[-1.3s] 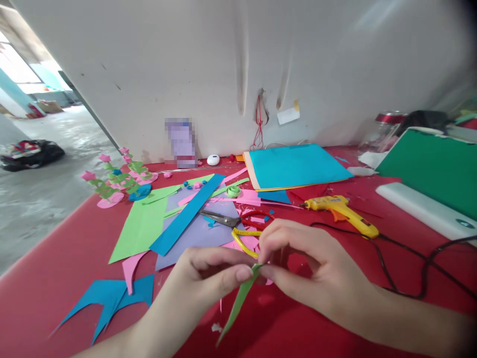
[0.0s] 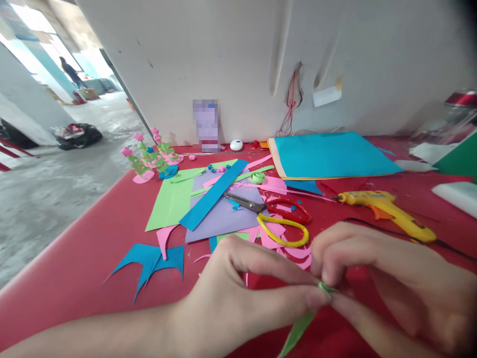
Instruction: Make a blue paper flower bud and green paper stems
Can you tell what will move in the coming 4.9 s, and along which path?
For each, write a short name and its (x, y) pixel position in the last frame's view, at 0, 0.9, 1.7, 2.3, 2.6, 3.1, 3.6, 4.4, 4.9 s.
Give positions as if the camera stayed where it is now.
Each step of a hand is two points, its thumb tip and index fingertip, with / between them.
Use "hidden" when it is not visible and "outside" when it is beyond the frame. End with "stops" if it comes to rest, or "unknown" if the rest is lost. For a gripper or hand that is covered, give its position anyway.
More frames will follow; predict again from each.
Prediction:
light green paper strip: (304, 320) (319, 267) (313, 273) (313, 282) (311, 281) (297, 265) (308, 273) (315, 281) (298, 285)
left hand: (327, 300)/(341, 304) (314, 277)/(341, 290) (286, 278)/(312, 300) (306, 289)/(335, 289) (303, 285)/(315, 293) (297, 275)/(329, 275) (292, 274)/(324, 286) (309, 291)/(325, 288) (301, 291)/(321, 302)
right hand: (322, 289)/(329, 291) (328, 269)/(329, 271) (325, 279)/(314, 280) (343, 285)/(330, 300) (335, 280)/(319, 295) (332, 265)/(317, 262) (330, 280)/(311, 275) (334, 291)/(327, 306) unknown

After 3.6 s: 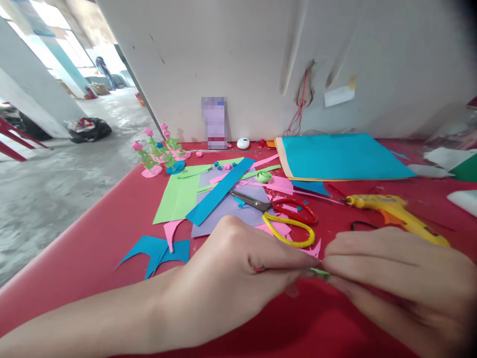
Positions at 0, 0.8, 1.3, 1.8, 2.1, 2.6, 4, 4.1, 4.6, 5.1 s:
light green paper strip: (318, 271) (325, 280) (308, 283) (316, 260) (319, 262) (323, 270) (324, 265) (323, 255) (342, 267) (327, 273)
left hand: (303, 271)/(335, 285) (320, 289)/(336, 288) (312, 288)/(331, 301) (305, 261)/(336, 270) (321, 272)/(341, 277) (325, 280)/(357, 277) (324, 273)/(334, 270) (321, 266)/(335, 264) (325, 266)/(339, 293) (319, 277)/(338, 304)
right hand: (341, 279)/(322, 274) (344, 290)/(336, 305) unknown

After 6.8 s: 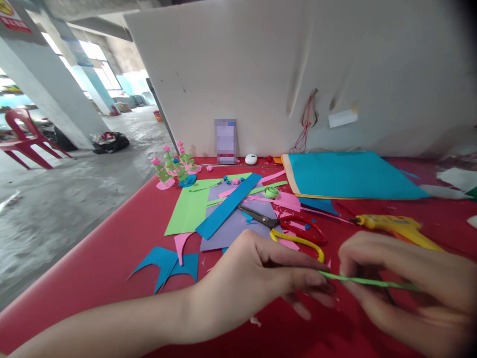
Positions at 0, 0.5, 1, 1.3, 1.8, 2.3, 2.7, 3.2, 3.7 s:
light green paper strip: (350, 280) (338, 278) (343, 285) (338, 283) (343, 290) (343, 290) (344, 296) (336, 292) (340, 290)
left hand: (331, 278)/(349, 277) (329, 276)/(345, 282) (333, 280)/(352, 290) (326, 285)/(353, 312) (322, 291)/(332, 329) (329, 300)/(343, 308) (322, 307)/(315, 342) (327, 303)/(344, 322) (320, 295)/(337, 304)
right hand: (342, 289)/(338, 287) (344, 282)/(344, 277) (343, 289)/(329, 270) (337, 297)/(325, 281) (333, 291)/(322, 280) (348, 298)/(335, 284) (340, 300)/(338, 285) (341, 307)/(329, 292) (344, 301)/(338, 287)

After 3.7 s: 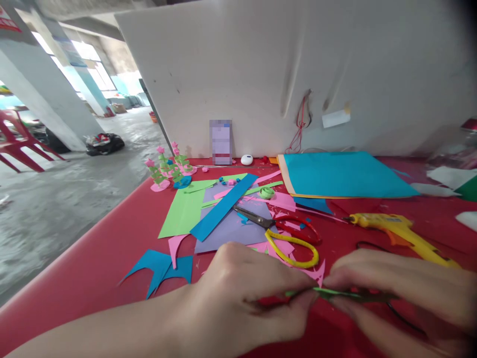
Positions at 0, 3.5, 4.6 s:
light green paper strip: (329, 291) (320, 272) (315, 282)
left hand: (309, 297)/(327, 305) (317, 281)/(321, 297) (302, 287)/(306, 298)
right hand: (334, 301)/(328, 288) (314, 275)/(317, 286) (317, 279)/(313, 279)

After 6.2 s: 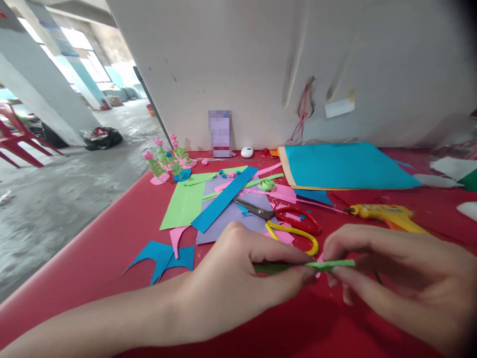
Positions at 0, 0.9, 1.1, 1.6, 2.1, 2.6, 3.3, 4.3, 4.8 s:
light green paper strip: (309, 266) (316, 282) (312, 271) (312, 271) (299, 265) (296, 245) (320, 263) (325, 281) (323, 280)
left hand: (309, 266)/(320, 283) (300, 290)/(324, 309) (304, 279)/(327, 287) (302, 275)/(327, 291) (301, 271)/(337, 282) (295, 247)/(318, 255) (314, 269)/(327, 282) (320, 283)/(327, 284) (318, 279)/(324, 281)
right hand: (330, 265)/(327, 265) (328, 279)/(324, 282) (329, 264)/(331, 279) (318, 263)/(324, 275) (328, 263)/(325, 268) (343, 240)/(338, 236) (327, 263)/(324, 264) (334, 277)/(339, 294) (330, 278)/(342, 296)

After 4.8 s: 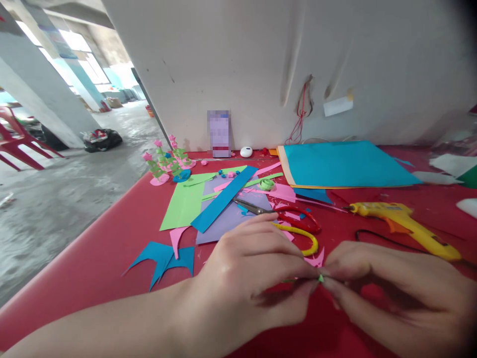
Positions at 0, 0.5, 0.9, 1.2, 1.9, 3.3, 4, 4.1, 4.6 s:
light green paper strip: (320, 278) (317, 277) (316, 278) (318, 271) (318, 273) (283, 280) (312, 279) (314, 278) (287, 294)
left hand: (315, 278)/(320, 280) (312, 275)/(318, 280) (307, 270)/(315, 277) (311, 276)/(318, 272) (311, 280)/(310, 273) (305, 276)/(313, 273) (300, 291)/(300, 289) (300, 292)/(300, 292) (311, 284)/(320, 286)
right hand: (328, 277)/(339, 294) (331, 276)/(327, 283) (331, 278)/(329, 287) (327, 273)/(326, 269) (333, 276)/(322, 275) (331, 283)/(330, 300) (311, 291)/(308, 284) (313, 288)/(307, 278) (334, 302)/(324, 309)

